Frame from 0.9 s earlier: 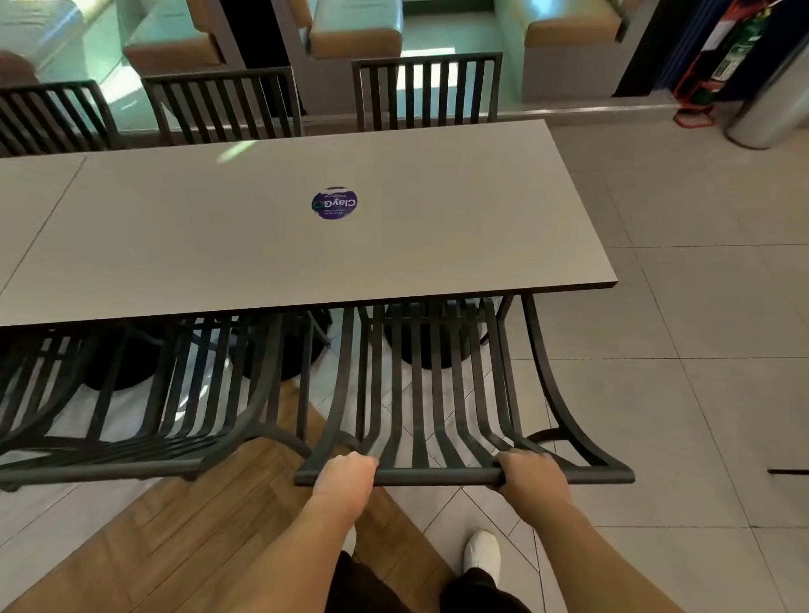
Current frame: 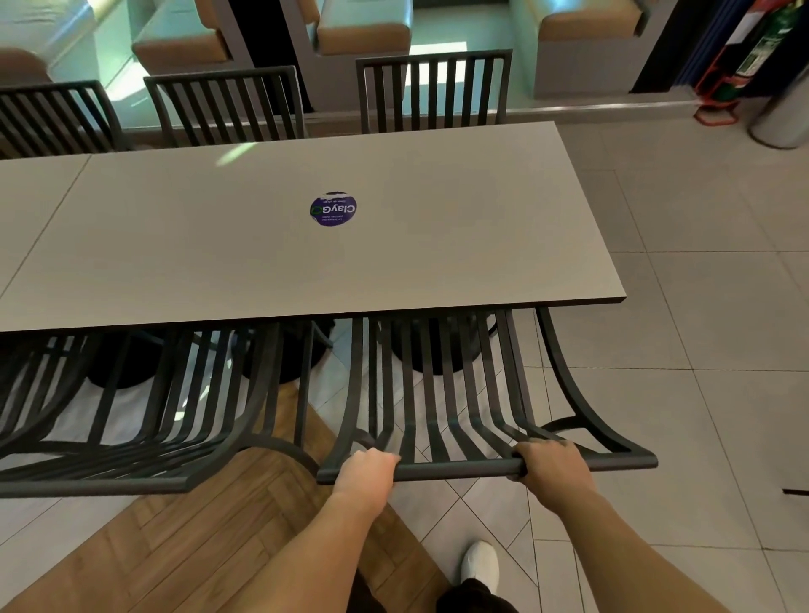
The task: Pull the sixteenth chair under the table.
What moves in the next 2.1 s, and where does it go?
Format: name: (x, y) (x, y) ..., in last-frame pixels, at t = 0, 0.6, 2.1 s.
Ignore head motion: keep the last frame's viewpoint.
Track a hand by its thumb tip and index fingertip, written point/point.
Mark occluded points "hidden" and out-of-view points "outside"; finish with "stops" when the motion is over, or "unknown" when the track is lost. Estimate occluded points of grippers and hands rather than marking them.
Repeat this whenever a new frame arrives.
left hand: (385, 470)/(399, 448) (382, 474)/(392, 454) (487, 419)/(458, 421)
right hand: (508, 467)/(512, 459) (500, 474)/(505, 463) (525, 450)/(528, 432)

